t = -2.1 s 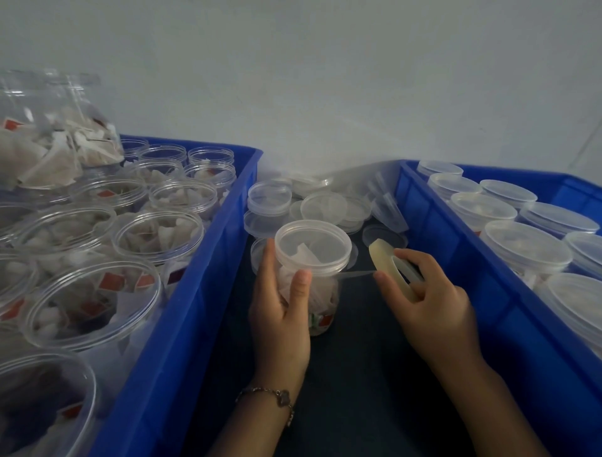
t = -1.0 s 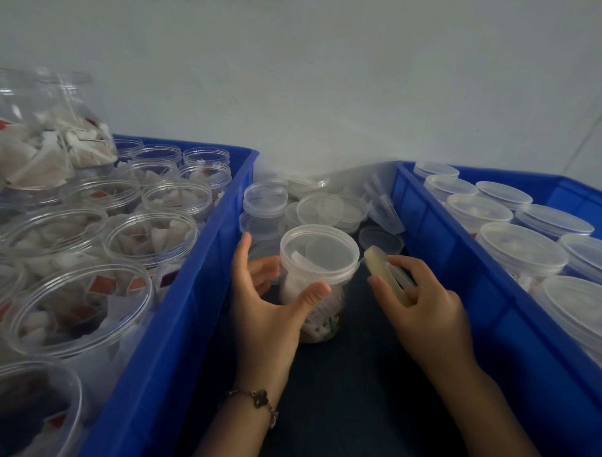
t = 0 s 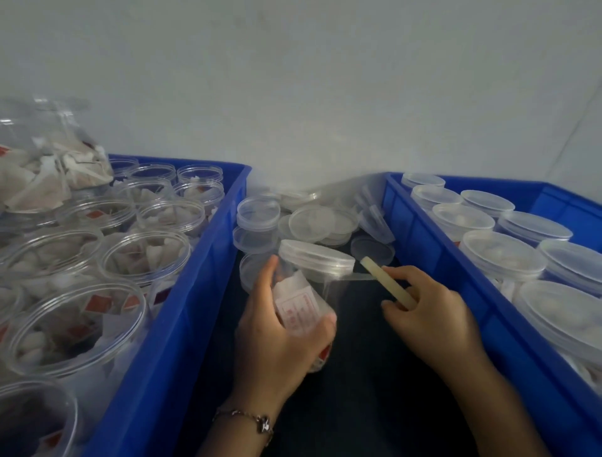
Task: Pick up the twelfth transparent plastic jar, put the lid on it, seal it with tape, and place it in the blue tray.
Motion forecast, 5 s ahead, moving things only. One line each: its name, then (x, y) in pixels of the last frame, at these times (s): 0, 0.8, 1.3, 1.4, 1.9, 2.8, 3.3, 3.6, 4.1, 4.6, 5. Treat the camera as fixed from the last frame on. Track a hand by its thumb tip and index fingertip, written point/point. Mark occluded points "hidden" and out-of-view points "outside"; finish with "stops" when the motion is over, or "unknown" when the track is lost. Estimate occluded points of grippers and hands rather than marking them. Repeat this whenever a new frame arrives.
lidded clear plastic jar of tea bags: (309, 303) (317, 298) (342, 337) (338, 338) (319, 321) (282, 312) (297, 314) (319, 329) (331, 340) (311, 311) (316, 312)
roll of clear yellowish tape: (389, 284) (372, 259) (373, 278) (374, 282) (375, 302) (402, 265) (366, 254) (338, 245) (349, 271) (337, 256) (364, 285)
left hand: (337, 323)/(278, 252) (318, 296)/(315, 262) (299, 308)/(304, 289) (295, 270)/(318, 284) (371, 326)/(310, 253) (327, 299)/(258, 246) (328, 303)/(303, 257) (337, 320)/(333, 273) (337, 331)/(300, 272) (315, 291)/(266, 240) (360, 329)/(294, 260)
right hand: (377, 301)/(377, 267) (370, 260)/(351, 254) (356, 282)/(352, 269) (357, 281)/(361, 274) (356, 324)/(353, 286) (378, 308)/(356, 234) (344, 258)/(342, 231) (338, 258)/(339, 250) (350, 287)/(349, 253) (347, 306)/(329, 240) (359, 297)/(364, 233)

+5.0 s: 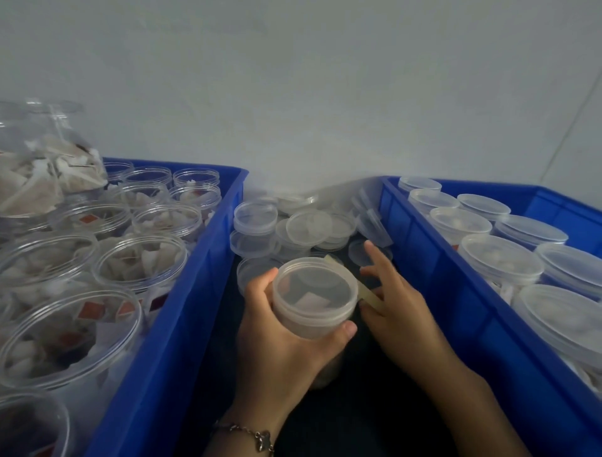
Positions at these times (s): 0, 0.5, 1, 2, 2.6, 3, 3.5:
lidded clear plastic jar of tea bags: (315, 318) (306, 351) (328, 368) (301, 332) (283, 325) stops
roll of clear yellowish tape: (363, 290) (365, 274) (330, 281) (360, 294) (371, 285) (384, 278) (368, 273)
left hand: (360, 336)/(293, 266) (328, 322)/(285, 268) (329, 342)/(312, 279) (346, 336)/(292, 265) (334, 318)/(269, 267) (333, 326)/(278, 270) (337, 324)/(268, 277)
right hand: (358, 302)/(362, 238) (387, 297)/(371, 285) (335, 304)/(338, 287) (359, 328)/(332, 254) (336, 315)/(333, 250) (336, 300)/(337, 250) (320, 280)/(326, 242)

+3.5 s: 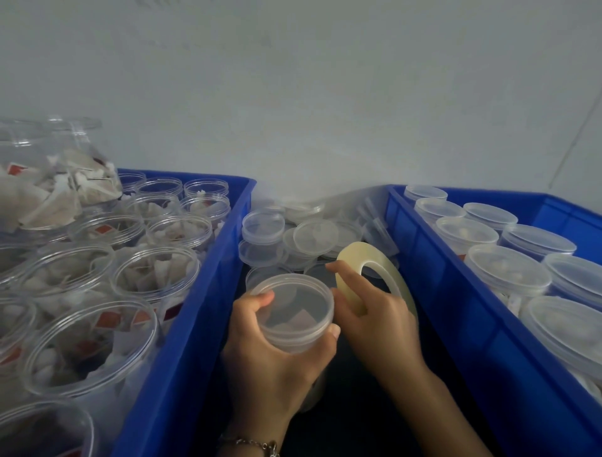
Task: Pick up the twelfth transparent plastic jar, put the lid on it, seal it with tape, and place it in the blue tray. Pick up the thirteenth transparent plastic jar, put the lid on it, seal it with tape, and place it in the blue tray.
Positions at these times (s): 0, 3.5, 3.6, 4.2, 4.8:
lidded clear plastic jar of tea bags: (295, 335) hidden hidden outside hidden
roll of clear yellowish tape: (374, 283) (385, 332) stops

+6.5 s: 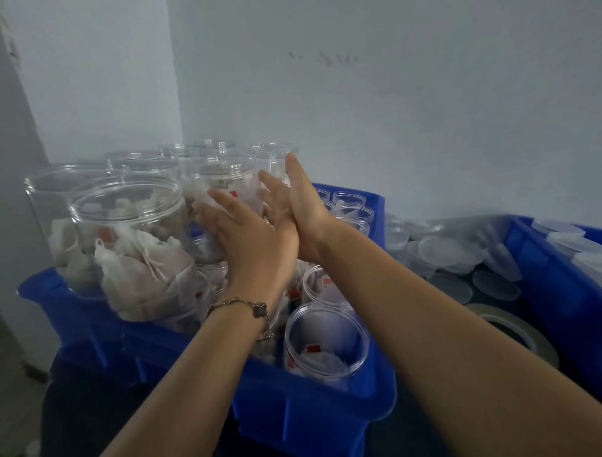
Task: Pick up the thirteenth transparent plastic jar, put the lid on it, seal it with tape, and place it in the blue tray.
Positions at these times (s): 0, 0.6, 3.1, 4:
clear plastic jar of tea bags: (228, 196) (439, 197) hidden hidden
left hand: (280, 196)/(204, 184) (476, 205)/(373, 171) unknown
right hand: (284, 156)/(255, 175) (494, 193)/(435, 182) unknown

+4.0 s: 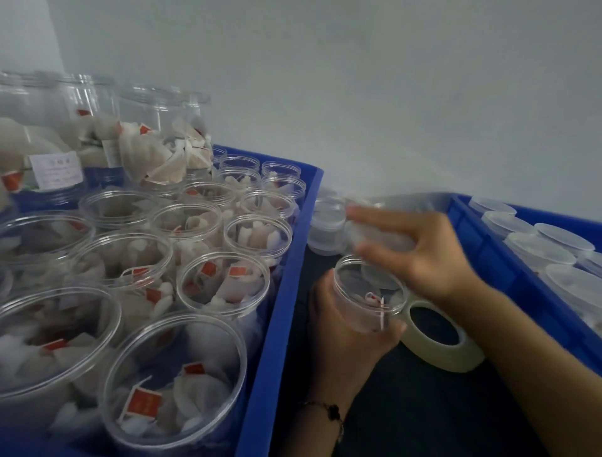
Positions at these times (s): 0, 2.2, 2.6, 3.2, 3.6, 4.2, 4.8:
roll of clear yellowish tape: (438, 332) (438, 332) (438, 332) (438, 332) (438, 332) (438, 332) (452, 317)
clear plastic jar of tea bags: hidden hidden (379, 319) (382, 318) (386, 317) (370, 323) (405, 304)
translucent round plastic lid: hidden (380, 285) (386, 276) (388, 286) (386, 288) (376, 281) (408, 276)

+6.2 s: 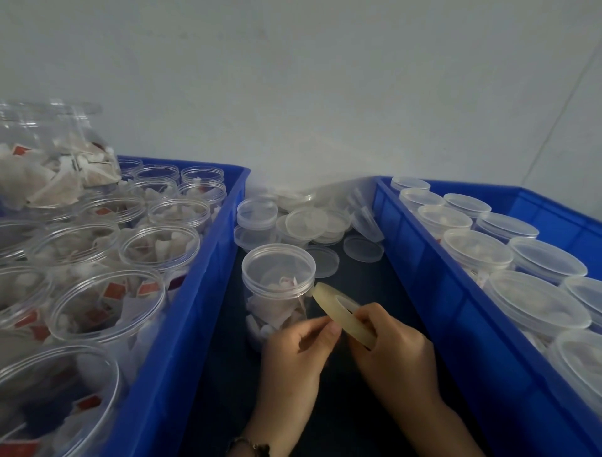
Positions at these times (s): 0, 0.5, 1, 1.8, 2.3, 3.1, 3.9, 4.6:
roll of clear yellowish tape: (345, 315) (345, 314) (339, 321) (369, 284) (363, 276) (356, 282) (344, 267) (341, 255)
clear plastic jar of tea bags: (277, 299) (277, 299) (277, 299) (277, 299) (277, 299) (265, 293) (284, 326) (288, 315)
translucent round plastic lid: (278, 269) (278, 269) (278, 269) (278, 269) (278, 269) (264, 266) (276, 273) (276, 251)
left hand: (341, 325)/(346, 316) (332, 322)/(339, 324) (310, 312)/(314, 310) (251, 302)/(253, 303) (249, 298)/(247, 302) (311, 318)/(217, 269) (321, 316)/(253, 274) (316, 323)/(293, 274)
right hand: (341, 337)/(346, 326) (345, 336)/(346, 325) (331, 372)/(333, 333) (343, 310)/(363, 311) (334, 298)/(355, 301) (327, 314)/(349, 309) (356, 270)/(355, 270) (343, 254)/(338, 255)

